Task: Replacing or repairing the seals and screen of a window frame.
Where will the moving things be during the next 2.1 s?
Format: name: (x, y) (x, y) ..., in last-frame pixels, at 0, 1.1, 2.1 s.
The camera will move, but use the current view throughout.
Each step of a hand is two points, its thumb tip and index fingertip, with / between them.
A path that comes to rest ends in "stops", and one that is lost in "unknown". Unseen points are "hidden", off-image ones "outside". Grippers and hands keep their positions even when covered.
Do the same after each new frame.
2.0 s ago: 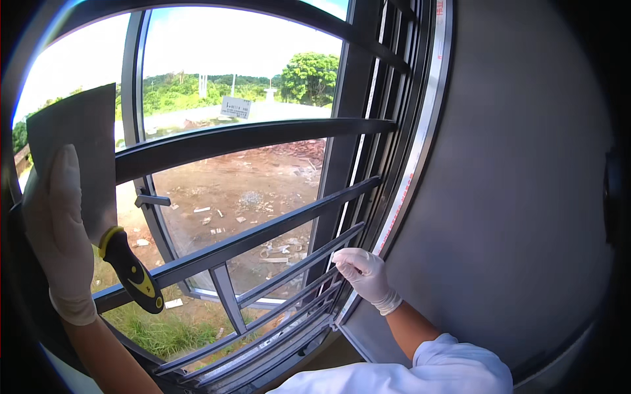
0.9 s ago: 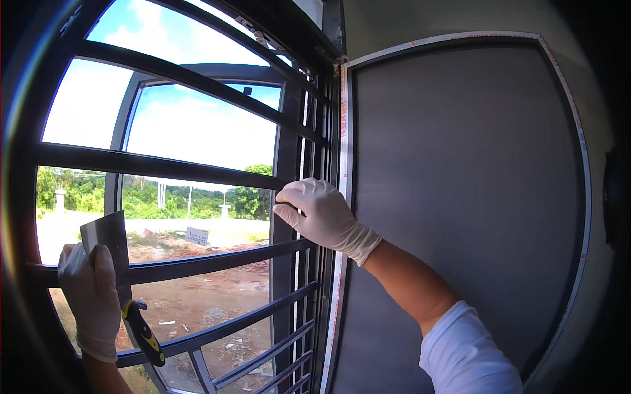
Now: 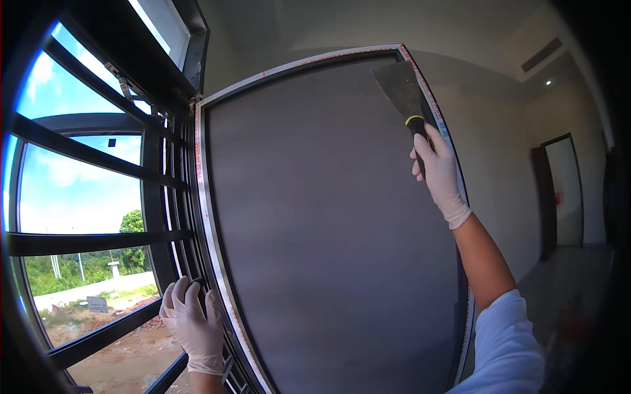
putty knife with black and yellow handle: (411, 111) (427, 62) (428, 60)
left hand: (209, 296)/(195, 288) (187, 301)/(168, 292) (184, 302)/(163, 291)
right hand: (417, 136)/(413, 129) (429, 67)/(432, 76) (428, 64)/(431, 71)

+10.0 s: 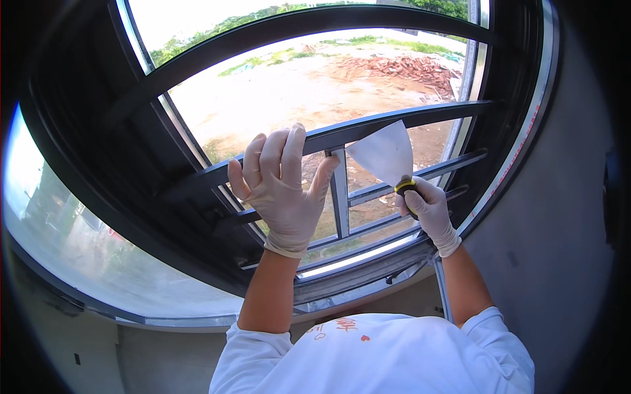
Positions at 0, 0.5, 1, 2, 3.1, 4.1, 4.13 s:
putty knife with black and yellow handle: (396, 171) (393, 167) (392, 168) (400, 153) stops
left hand: (337, 158)/(300, 130) (340, 158)/(300, 130) (341, 158)/(303, 134) (346, 160)/(305, 132) stops
right hand: (404, 193)/(397, 187) (402, 190)/(394, 186) (399, 190)/(393, 185) (403, 167)/(409, 161) stops

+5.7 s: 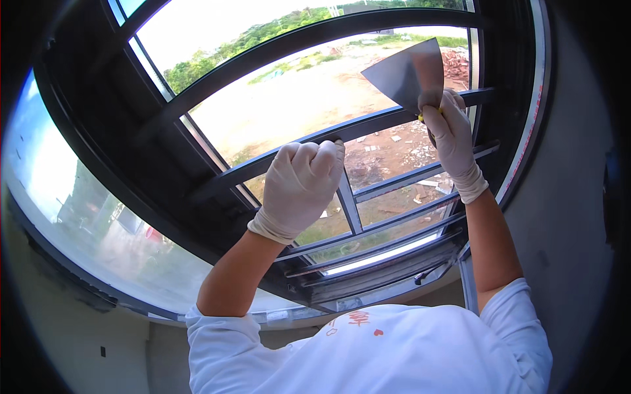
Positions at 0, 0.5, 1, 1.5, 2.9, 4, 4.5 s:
putty knife with black and yellow handle: (419, 95) (417, 89) (413, 86) (415, 87) (406, 91) (417, 98) (422, 97)
left hand: (327, 159)/(339, 145) (327, 149)/(329, 148) (317, 161)/(340, 146) (321, 155)/(328, 150) (322, 182)/(337, 163) (329, 336)/(328, 335) (346, 282)/(343, 279)
right hand: (423, 109)/(425, 110) (421, 107)/(418, 104) (417, 103)/(415, 105) (419, 105)/(416, 105) (414, 110)/(414, 112) (423, 109)/(416, 97) (425, 107)/(416, 97)

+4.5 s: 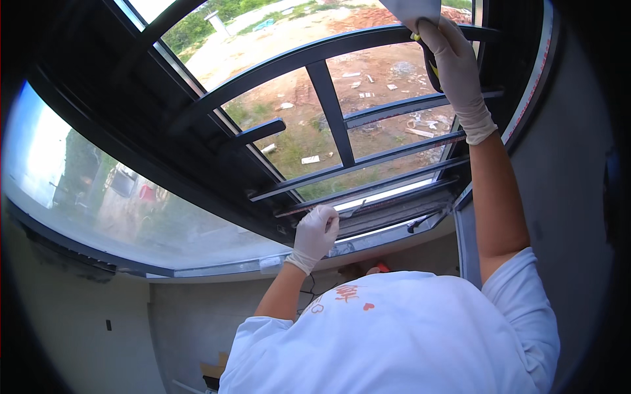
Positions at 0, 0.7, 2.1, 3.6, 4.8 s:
putty knife with black and yellow handle: (420, 22) (391, 164) (371, 167) stops
left hand: (336, 221)/(333, 217) (332, 165)/(335, 152) stops
right hand: (424, 30)/(413, 22) (392, 170)/(385, 176) (369, 172)/(363, 181) stops

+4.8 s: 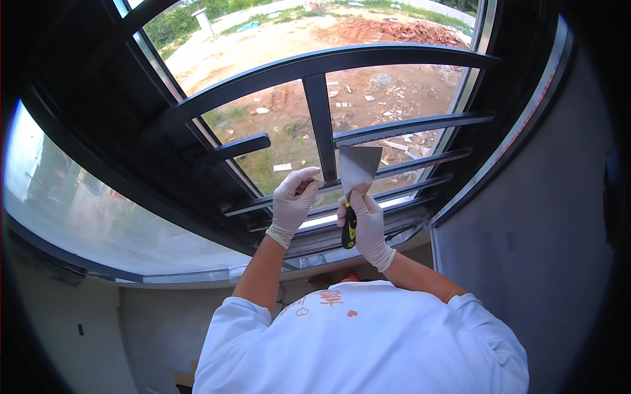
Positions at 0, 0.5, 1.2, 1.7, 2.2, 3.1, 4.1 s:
putty knife with black and yellow handle: (356, 189) (375, 176) (450, 32) (423, 34) (416, 33) (440, 37) (419, 30)
thin black seal strip: hidden hidden (340, 174) (341, 177) (348, 187) (338, 176) (340, 168)
left hand: (317, 186)/(317, 171) (318, 187)/(324, 182) (326, 158)/(339, 145) (328, 151)/(333, 147) (332, 166)/(330, 163) (332, 161)/(328, 150) (322, 155)/(334, 149)
right hand: (355, 191)/(345, 202) (368, 180)/(358, 188) (445, 40)/(430, 38) (433, 35)/(424, 36) (429, 36)/(420, 39) (439, 43)/(428, 35) (430, 38)/(421, 41)

